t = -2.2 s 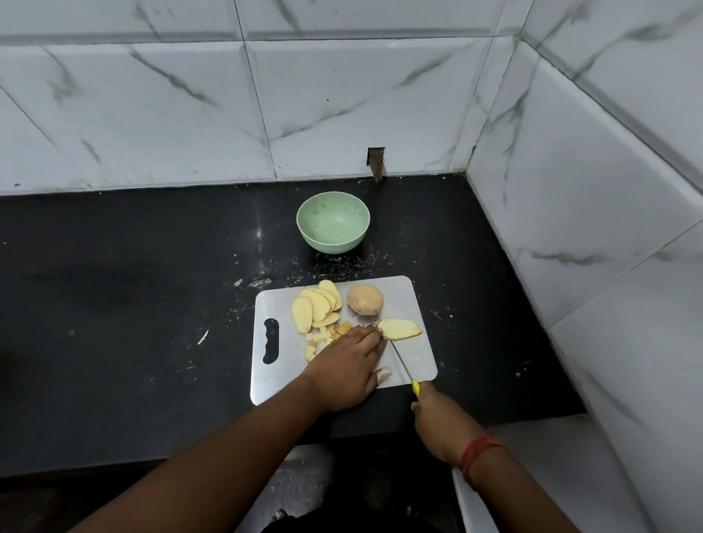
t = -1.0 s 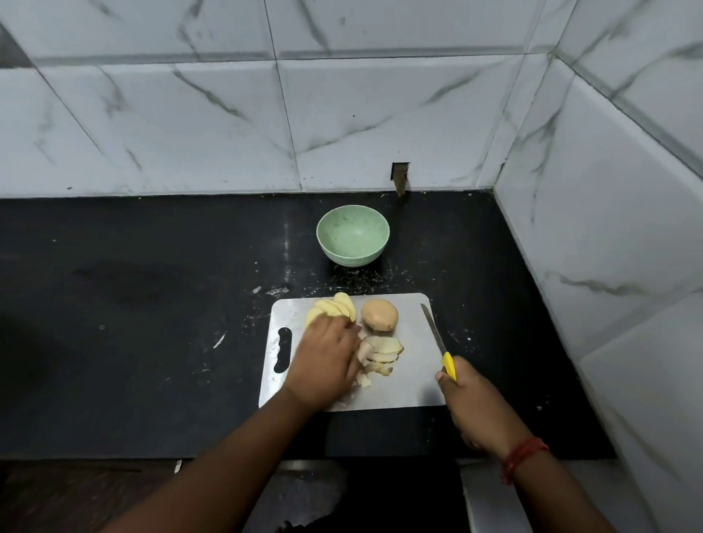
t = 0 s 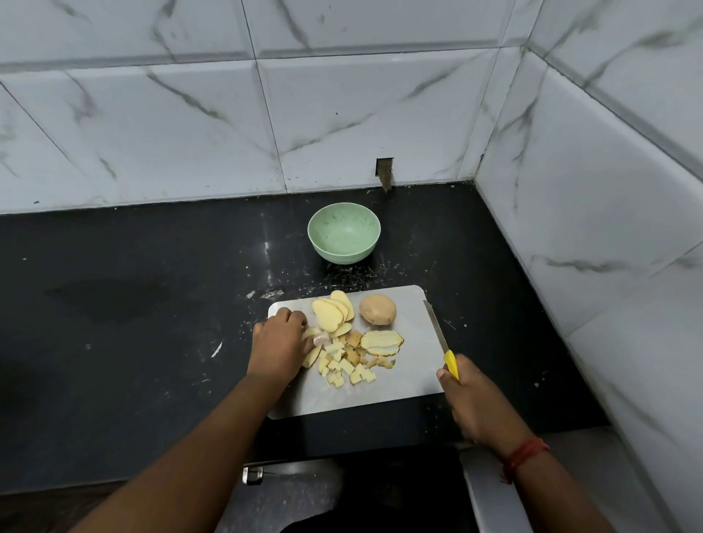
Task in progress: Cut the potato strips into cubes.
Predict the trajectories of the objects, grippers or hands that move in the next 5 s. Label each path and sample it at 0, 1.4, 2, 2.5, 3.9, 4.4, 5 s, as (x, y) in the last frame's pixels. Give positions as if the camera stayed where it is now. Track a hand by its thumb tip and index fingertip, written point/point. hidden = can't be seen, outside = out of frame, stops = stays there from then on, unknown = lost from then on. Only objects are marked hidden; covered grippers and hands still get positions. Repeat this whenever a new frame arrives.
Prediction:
yellow-handled knife: (445, 346) (489, 382) (434, 348) (434, 348) (429, 354) (436, 367) (458, 402)
pale oval potato slice: (311, 354) (429, 352) (427, 347) stops
left hand: (321, 336)/(302, 327) (437, 389)/(415, 364) (428, 395)/(423, 349) (426, 392)/(416, 352) (417, 387)/(420, 349) stops
right hand: (437, 367)/(439, 375) (482, 402)/(486, 411) (442, 375)/(447, 356) (441, 380)/(444, 365) (439, 395)/(442, 366) (445, 396)/(445, 387) (467, 434)/(466, 432)

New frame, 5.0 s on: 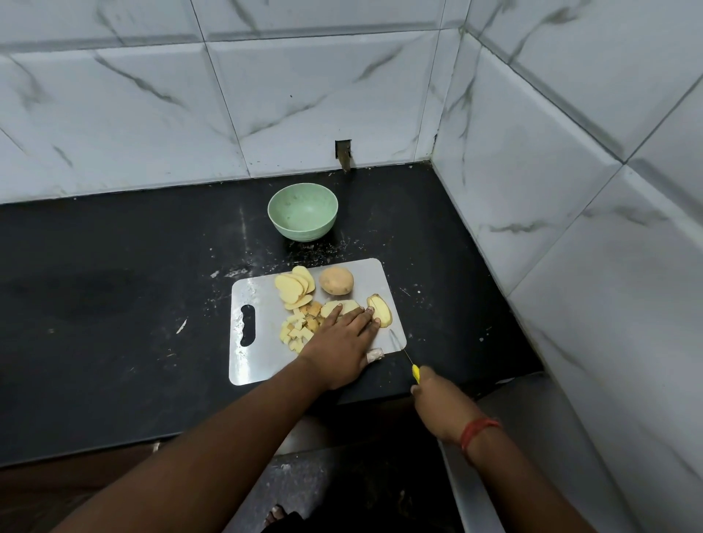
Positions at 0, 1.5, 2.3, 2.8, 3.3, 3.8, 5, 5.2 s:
yellow-handled knife: (409, 358) (406, 349) (406, 355) (395, 361) (387, 349) (391, 359) (394, 362) (413, 341)
left hand: (376, 348)/(376, 314) (379, 363)/(372, 334) (372, 359)/(367, 332) (368, 358)/(366, 333) (364, 356)/(359, 331) (362, 356)/(357, 330) (358, 356)/(355, 333) (372, 357)/(365, 333)
right hand: (416, 384)/(417, 384) (407, 371)/(413, 377) (416, 385)/(416, 383) (405, 391)/(405, 386) (394, 372)/(397, 375) (402, 388)/(403, 388) (399, 385)/(404, 390) (410, 363)/(415, 371)

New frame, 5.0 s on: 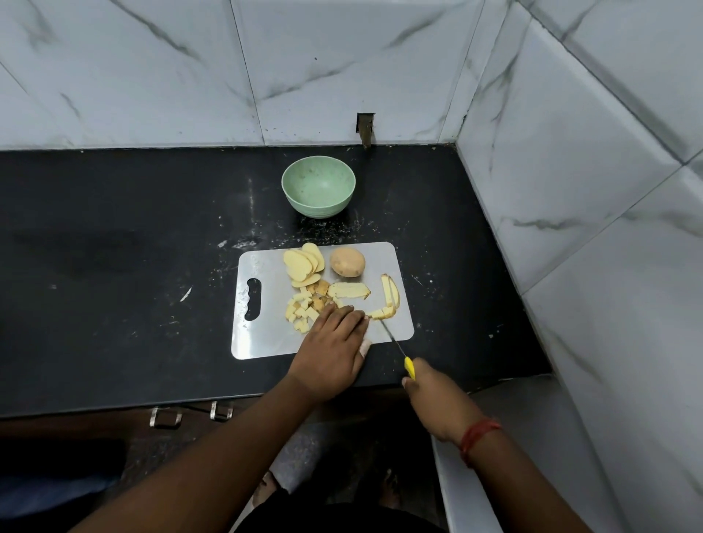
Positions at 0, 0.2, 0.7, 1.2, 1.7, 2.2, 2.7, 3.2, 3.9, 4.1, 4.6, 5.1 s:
yellow-handled knife: (401, 351) (423, 332) (427, 320) (415, 320) (405, 320) (400, 317) (409, 327) (406, 333) (391, 328) (398, 339) (388, 334) (422, 318)
pale oval potato slice: (389, 296) (390, 295) (386, 288) (389, 288) (385, 293) (384, 292) (385, 296) (386, 297) (387, 297) (387, 297) (386, 297) (396, 280)
left hand: (364, 341)/(362, 318) (378, 343)/(373, 318) (372, 334)/(367, 307) (380, 326)/(371, 300) (365, 335)/(362, 309) (364, 333)/(362, 307) (364, 333)/(361, 307) (365, 334)/(361, 308) (365, 334)/(362, 307) (364, 333)/(362, 306) (363, 333)/(359, 307) (399, 330)/(396, 298)
right hand: (404, 375)/(409, 380) (418, 354)/(423, 362) (423, 339)/(424, 341) (417, 340)/(424, 346) (407, 339)/(414, 343) (409, 343)/(412, 335) (412, 349)/(418, 348) (411, 357)/(416, 360) (397, 351)/(401, 352) (403, 363)/(408, 366) (396, 361)/(399, 360) (417, 341)/(423, 347)

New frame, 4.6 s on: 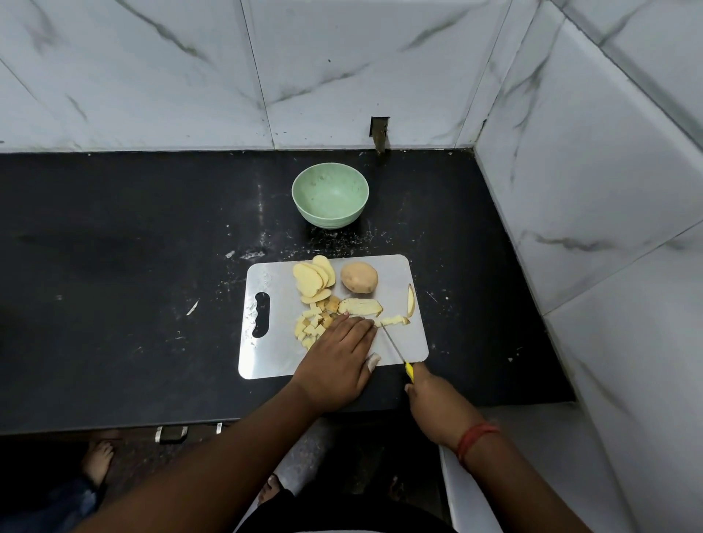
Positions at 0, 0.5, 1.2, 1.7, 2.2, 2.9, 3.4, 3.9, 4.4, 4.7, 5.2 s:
yellow-handled knife: (401, 356) (438, 342) (438, 324) (425, 329) (427, 338) (409, 331) (408, 333) (431, 349) (447, 327) (437, 326) (414, 315)
pale oval potato slice: (400, 315) (411, 298) (417, 296) (404, 305) (402, 305) (399, 308) (399, 306) (397, 307) hidden hidden hidden
left hand: (374, 353)/(371, 325) (413, 353)/(410, 317) (416, 339)/(406, 306) (394, 337)/(387, 306) (392, 337)/(386, 307) (392, 339)/(384, 309) (390, 337)/(384, 308) (395, 331)/(383, 313) (414, 336)/(410, 307) (398, 329)/(383, 312) (327, 300)/(320, 281)
right hand: (409, 385)/(413, 385) (433, 367)/(439, 373) (435, 343)/(437, 349) (430, 352)/(432, 354) (427, 359)/(431, 361) (419, 359)/(418, 352) (417, 363)/(418, 352) (428, 370)/(433, 378) (438, 348)/(445, 359) (431, 347)/(435, 356) (409, 331)/(407, 337)

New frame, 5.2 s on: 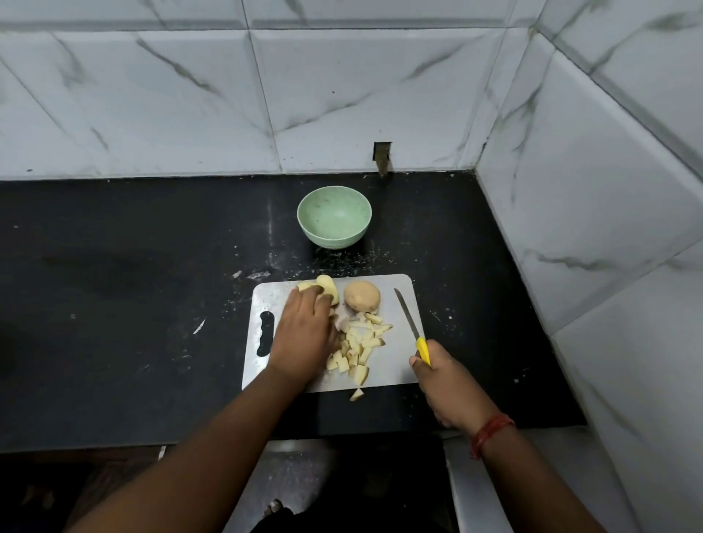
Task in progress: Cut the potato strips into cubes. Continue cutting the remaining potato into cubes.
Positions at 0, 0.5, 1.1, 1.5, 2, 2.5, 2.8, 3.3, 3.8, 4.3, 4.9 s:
yellow-handled knife: (416, 334) (402, 336) (404, 330) (416, 332) (445, 337) (439, 345) (437, 353) (446, 361) (452, 361) (450, 354) (448, 343)
potato end slice with brown skin: (321, 315) (321, 315) (321, 315) (321, 315) (321, 315) (321, 315) (321, 315) (321, 315) (401, 348) stops
bunch of cut potato strips: (369, 327) (369, 327) (369, 327) (369, 327) (369, 327) (369, 327) (369, 327) (369, 327) (369, 327) (357, 322) (347, 317)
left hand: (330, 319)/(324, 300) (327, 326)/(323, 309) (320, 318)/(314, 310) (318, 308)/(316, 303) (401, 335)/(392, 322) (361, 391)/(357, 383) (351, 369)/(347, 370) (364, 381)/(364, 372) (396, 387)/(392, 355) (410, 369)/(405, 327) (394, 358)/(388, 325)
right hand: (412, 351)/(409, 357) (395, 355)/(397, 363) (398, 347)/(398, 354) (409, 349)/(408, 357) (434, 358)/(433, 368) (429, 364)/(429, 374) (428, 373)/(427, 384) (436, 383)/(434, 393) (441, 382)/(439, 389) (439, 377)/(440, 388) (436, 366)/(438, 378)

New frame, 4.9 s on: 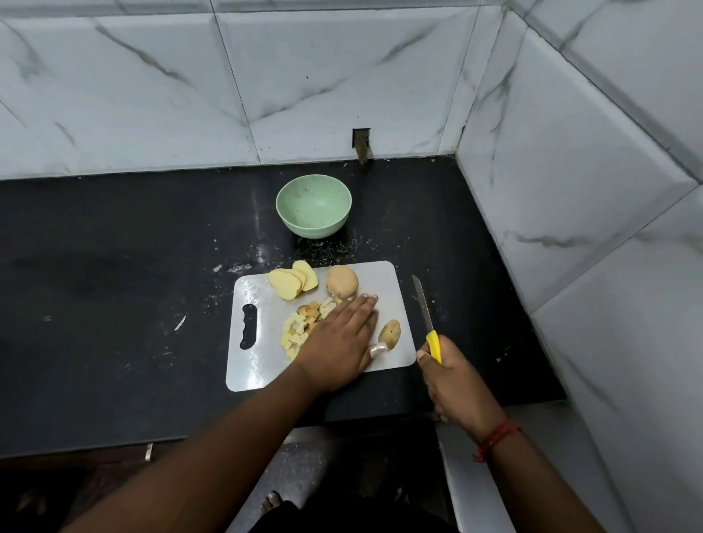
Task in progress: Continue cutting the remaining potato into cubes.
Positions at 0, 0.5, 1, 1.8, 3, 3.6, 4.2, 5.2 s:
yellow-handled knife: (428, 325) (414, 328) (394, 324) (412, 353) (392, 331) (411, 363) (400, 357) (406, 344)
potato end slice with brown skin: (389, 334) (379, 314) stops
left hand: (377, 344)/(372, 311) (382, 355)/(377, 319) (379, 360)/(376, 323) (383, 359)/(375, 323) (380, 357)/(375, 324) (381, 356)/(373, 324) (378, 328)/(374, 318) (371, 349)/(372, 322)
right hand: (418, 348)/(420, 360) (408, 343)/(412, 350) (400, 346)/(404, 342) (415, 379)/(417, 380) (398, 358)/(399, 351) (412, 385)/(418, 389) (385, 396)/(402, 410) (413, 369)/(414, 363)

